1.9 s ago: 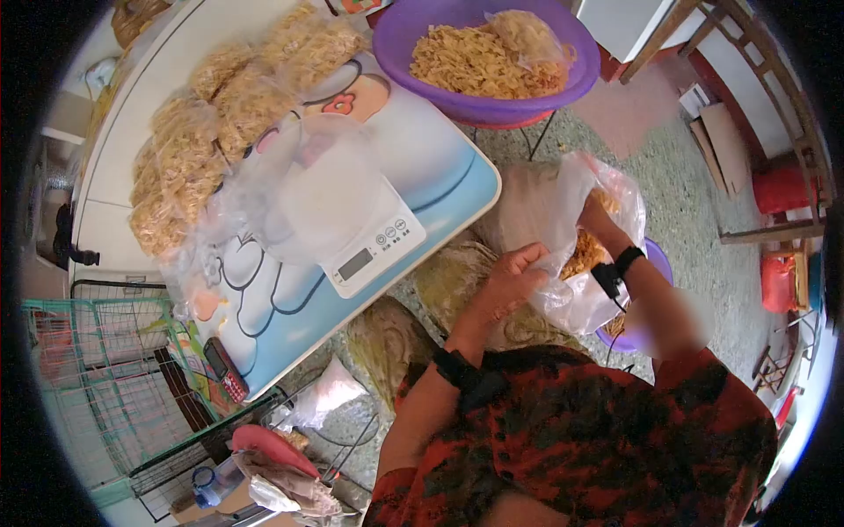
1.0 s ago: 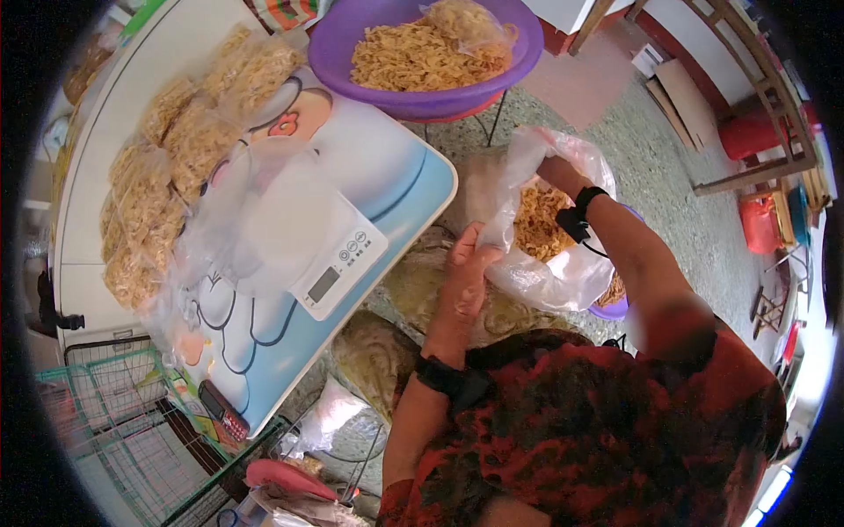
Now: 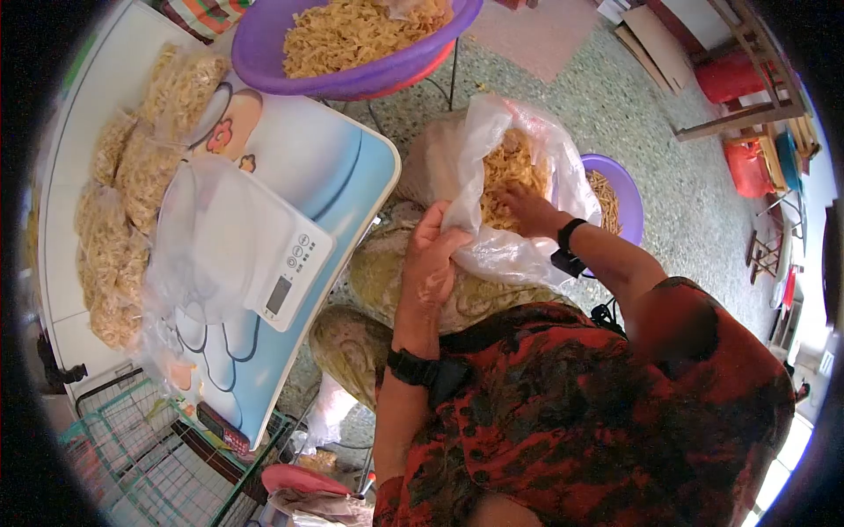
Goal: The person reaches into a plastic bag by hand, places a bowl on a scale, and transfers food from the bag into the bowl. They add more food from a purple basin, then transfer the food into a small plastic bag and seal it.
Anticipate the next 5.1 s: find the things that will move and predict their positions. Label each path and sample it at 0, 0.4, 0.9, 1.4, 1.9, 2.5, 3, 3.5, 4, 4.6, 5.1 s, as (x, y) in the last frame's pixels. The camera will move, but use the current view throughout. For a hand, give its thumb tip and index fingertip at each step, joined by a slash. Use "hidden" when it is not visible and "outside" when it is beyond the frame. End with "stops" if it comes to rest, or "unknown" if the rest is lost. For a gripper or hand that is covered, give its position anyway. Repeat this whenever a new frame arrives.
left hand: (467, 236)/(465, 205) (458, 237)/(452, 206) (453, 234)/(448, 202) (449, 240)/(447, 211) (450, 234)/(447, 205) (454, 233)/(447, 198) (448, 237)/(442, 204) stops
right hand: (513, 225)/(496, 192) (502, 225)/(500, 205) (438, 219)/(425, 201) (490, 221)/(472, 203) (528, 222)/(517, 194) (513, 227)/(510, 183) (455, 188)/(447, 179) (505, 208)/(502, 194) (460, 170)/(465, 155) (507, 219)/(515, 174) (491, 248)/(478, 235)

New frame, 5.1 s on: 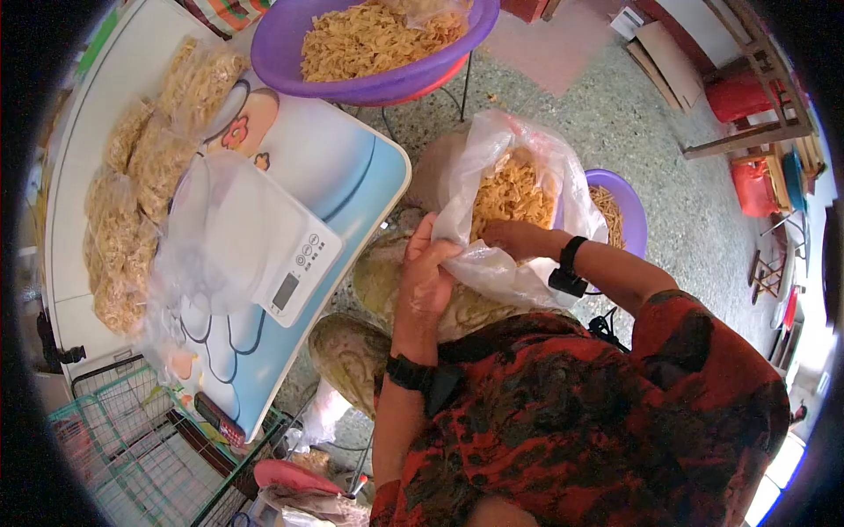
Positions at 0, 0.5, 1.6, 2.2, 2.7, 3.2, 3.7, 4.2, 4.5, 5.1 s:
large white plastic bag: (514, 207) (515, 204) (516, 211) (512, 209) (513, 216) (512, 214) (513, 219) (503, 224) stops
handful of dried yellow strips: hidden hidden (510, 200) (515, 197) (521, 217) (521, 215) (524, 213) (542, 220) (571, 201) (597, 147)
left hand: (454, 246)/(451, 212) (452, 247)/(448, 212) (459, 248)/(455, 215) (462, 254)/(456, 226) (455, 271)/(452, 238) (454, 274)/(447, 236) (445, 293)/(414, 247) (212, 369)/(238, 368) (215, 333)/(238, 328) (203, 332)/(224, 321)
right hand: (495, 257)/(483, 244) (480, 232)/(480, 191) (501, 248)/(512, 191) (504, 223)/(497, 198) (529, 196)/(509, 188) (535, 197)/(511, 195) (537, 203)/(514, 196) (564, 194)/(533, 193) (592, 181)/(560, 179) (629, 113)/(569, 114)

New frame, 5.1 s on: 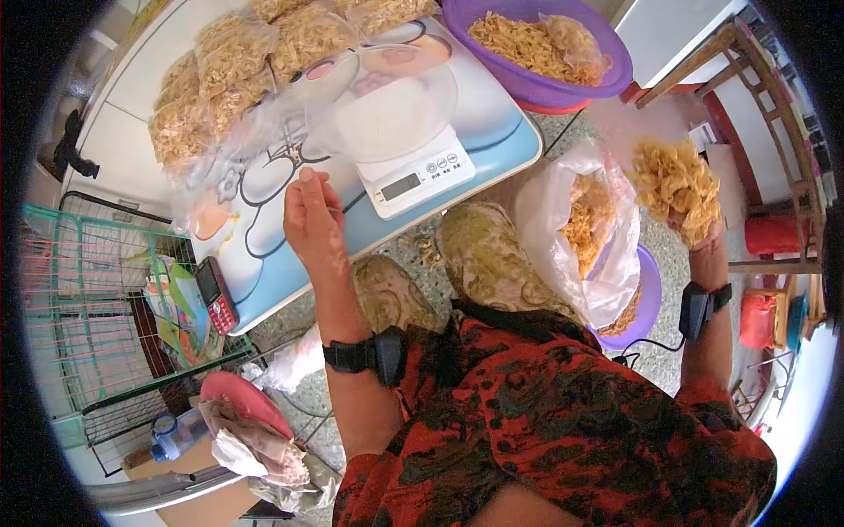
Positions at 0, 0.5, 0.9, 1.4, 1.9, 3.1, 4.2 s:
handful of dried yellow strips: (677, 187) (552, 40) (421, 49) (367, 102) (379, 109) stops
left hand: (306, 171)/(327, 179) (317, 143)/(332, 161) (322, 143)/(333, 162) (322, 141)/(334, 159) (320, 144)/(331, 161) (312, 156)/(326, 170) (318, 155)/(328, 170)
right hand: (701, 172)/(667, 159) (577, 6)/(527, 9) (412, 18)/(389, 29) (352, 96)/(347, 70) (366, 111)/(336, 79) (455, 12)/(447, 0) (536, 62)/(531, 53)

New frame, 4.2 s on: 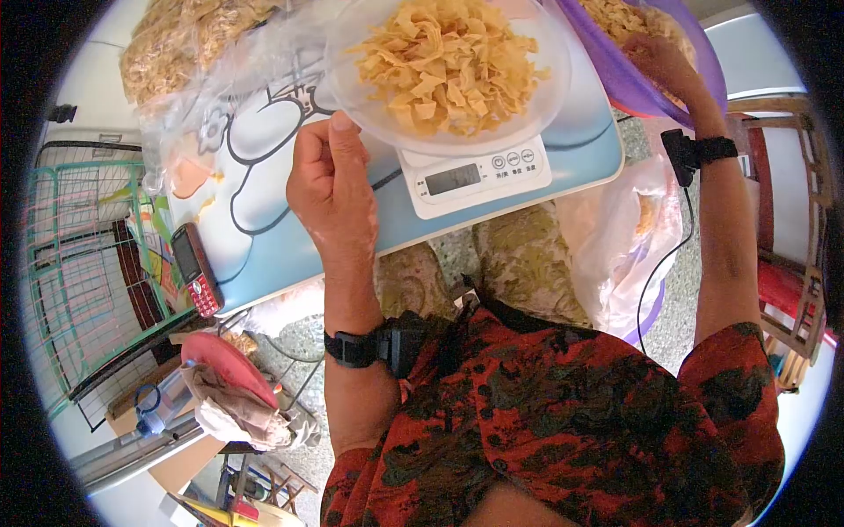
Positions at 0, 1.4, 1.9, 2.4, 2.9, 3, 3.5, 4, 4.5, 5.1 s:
pinch of dried yellow strips: hidden (665, 46) (677, 42) outside hidden hidden hidden hidden hidden hidden
right hand: (631, 52)/(626, 39) (661, 28)/(650, 19) (685, 15)/(670, 10) outside outside unknown

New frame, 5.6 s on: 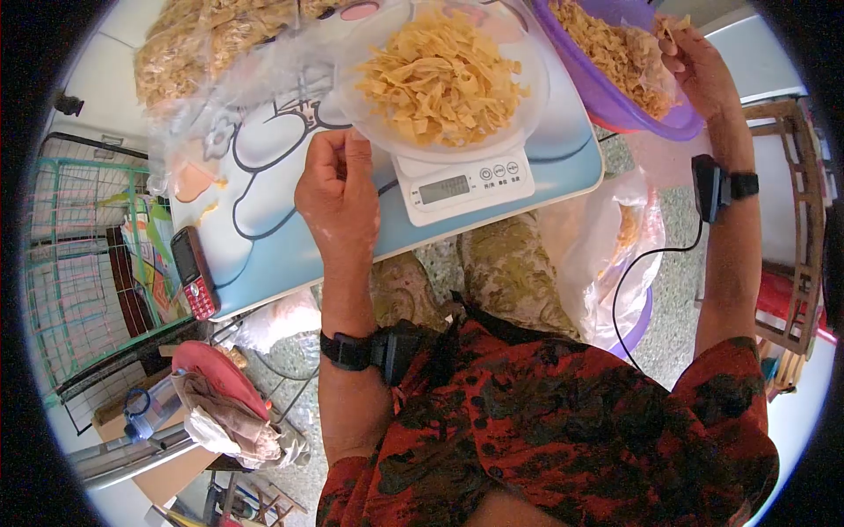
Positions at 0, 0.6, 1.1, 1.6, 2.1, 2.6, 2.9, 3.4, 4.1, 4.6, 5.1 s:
pinch of dried yellow strips: (671, 32) outside (504, 9) (461, 36) hidden hidden hidden hidden hidden hidden hidden
right hand: (676, 28)/(659, 24) outside outside (493, 31)/outside outside (603, 99)/(589, 84) (574, 107)/(559, 92) (570, 109)/(558, 98) (566, 111)/(554, 99) (564, 124)/(555, 112) (653, 115)/(641, 100)

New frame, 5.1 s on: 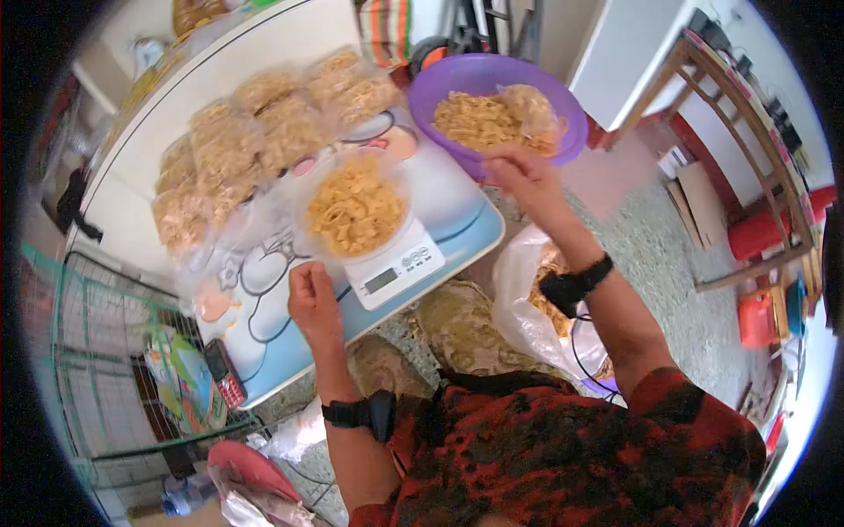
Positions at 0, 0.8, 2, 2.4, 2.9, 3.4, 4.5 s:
small clear zip bag: hidden (230, 248) (221, 265) (308, 302) (349, 373) (325, 393) (348, 393)
left hand: (318, 265)/(323, 270) (288, 287)/(265, 274) (211, 343)/(213, 308) (293, 394)/(304, 340) (305, 397)/(307, 374) (228, 427)/(246, 395) (255, 433)/(267, 434)
right hand: (495, 165)/(486, 159) (504, 240)/(496, 233) (454, 309)/(443, 295) (353, 347)/(330, 284) (394, 362)/(399, 342) (466, 327)/(452, 323) (446, 327)/(445, 327)

